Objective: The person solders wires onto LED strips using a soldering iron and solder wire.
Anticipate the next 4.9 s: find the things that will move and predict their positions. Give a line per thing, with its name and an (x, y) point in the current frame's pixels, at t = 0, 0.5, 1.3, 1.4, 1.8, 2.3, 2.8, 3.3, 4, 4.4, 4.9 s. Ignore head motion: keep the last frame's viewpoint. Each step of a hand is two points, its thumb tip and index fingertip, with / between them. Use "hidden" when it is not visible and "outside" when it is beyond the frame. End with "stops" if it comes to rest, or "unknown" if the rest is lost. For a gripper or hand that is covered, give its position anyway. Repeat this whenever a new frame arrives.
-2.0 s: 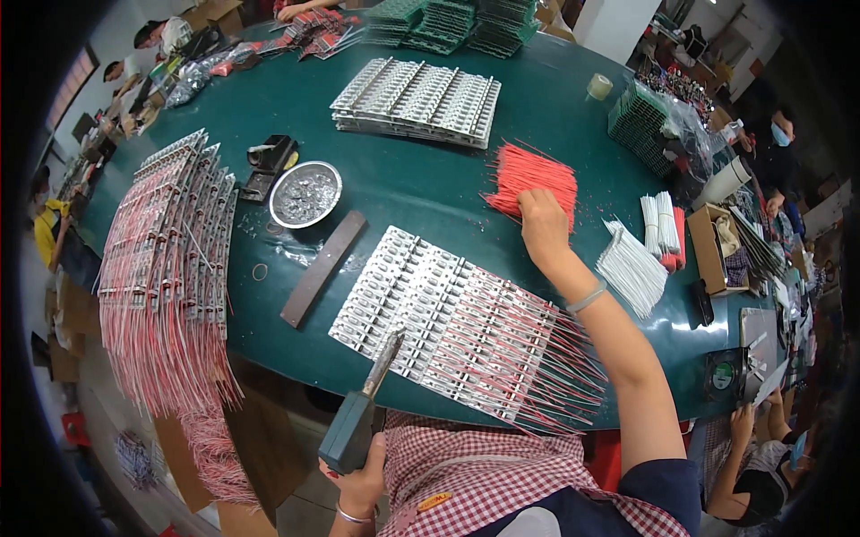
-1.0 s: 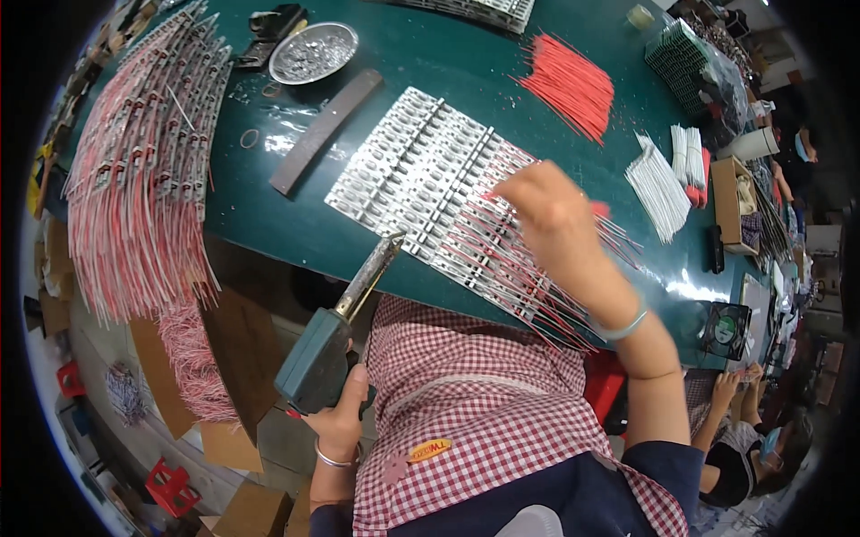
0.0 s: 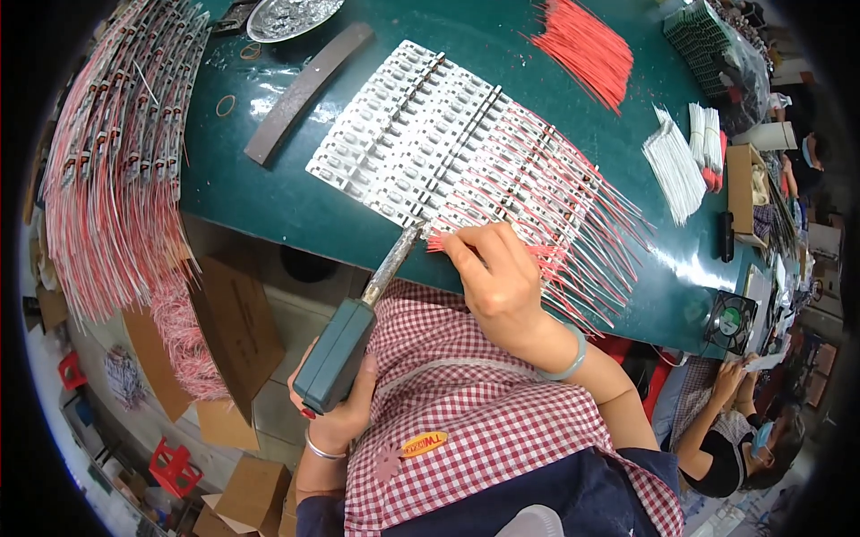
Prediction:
dark green soldering gun: (341, 346) (351, 347) (351, 345) (354, 341) (343, 345) (288, 339) (302, 327) (305, 327) (356, 364) (364, 364) (355, 366)
white LED strip panel, partly wired: (453, 164) (453, 164) (453, 164) (453, 164) (453, 164) (451, 172) (502, 192) (519, 202) stops
small bunch of red wires: (443, 243) (440, 244) (444, 234) (442, 234) (442, 234) (425, 152) (492, 186) (514, 218) (456, 250) (452, 254) (462, 254)
left hand: (370, 358)/(353, 341) (368, 362)/(359, 350) (370, 357)/(359, 340) (371, 356)/(361, 340) (363, 355)/(354, 338) (338, 349)/(306, 317) (347, 343)/(312, 308) (350, 343)/(316, 306) (385, 373)/(368, 351) (385, 375)/(375, 361) (380, 375)/(367, 358)
right hand: (461, 265)/(452, 236) (458, 266)/(450, 235) (461, 257)/(455, 226) (457, 254)/(451, 224) (457, 254)/(448, 225) (455, 157)/(429, 144) (518, 189)/(494, 176) (526, 221)/(515, 208) (472, 271)/(465, 243) (471, 274)/(462, 245) (484, 268)/(473, 242)

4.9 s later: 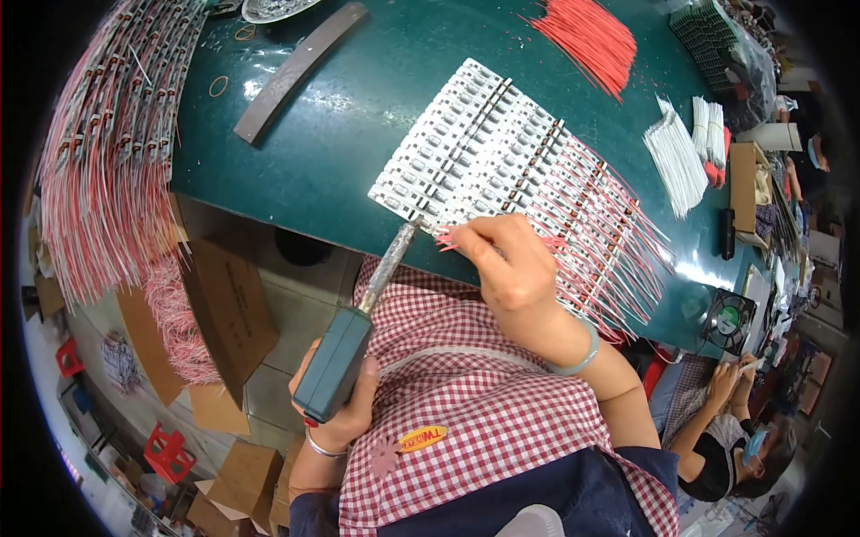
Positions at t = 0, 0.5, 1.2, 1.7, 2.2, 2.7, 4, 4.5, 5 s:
dark green soldering gun: (340, 353) (323, 345) (398, 203) (426, 187) (420, 192) (428, 194) (406, 219) (384, 233) (385, 244)
small bunch of red wires: (450, 240) (630, 91) (521, 119) (515, 123) (514, 124) hidden (504, 136) (503, 138) (496, 145)
left hand: (366, 363)/(353, 345) (357, 356)/(334, 327) (427, 240)/(410, 199) (449, 214)/(438, 192) (446, 217)/(433, 197) (445, 218)/(435, 200) (431, 243)/(419, 223) (418, 256)/(400, 233) (413, 267)/(398, 241)
right hand: (473, 255)/(461, 228) (577, 108)/(574, 106) (537, 131)/(525, 112) (533, 148)/(527, 116) (532, 149)/(526, 117) unknown

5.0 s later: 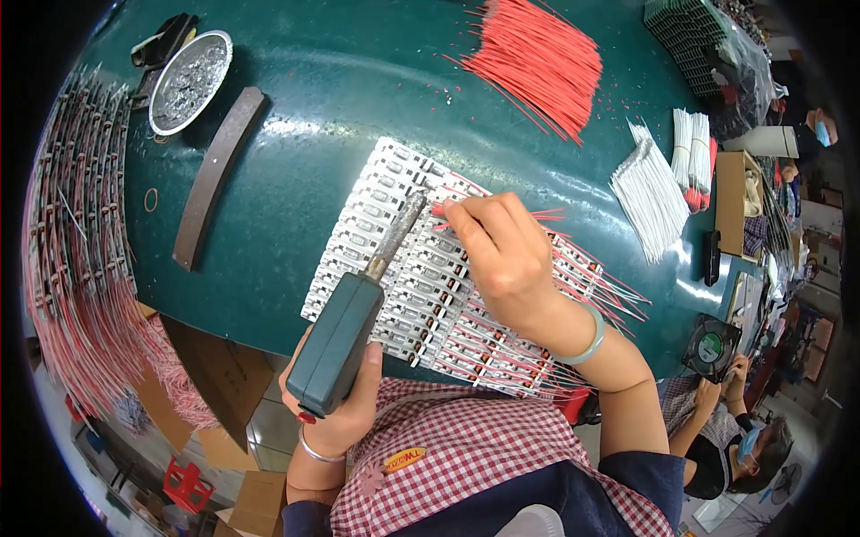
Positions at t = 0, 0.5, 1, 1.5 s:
small bunch of red wires: (442, 211) (441, 211) (440, 213) (434, 226)

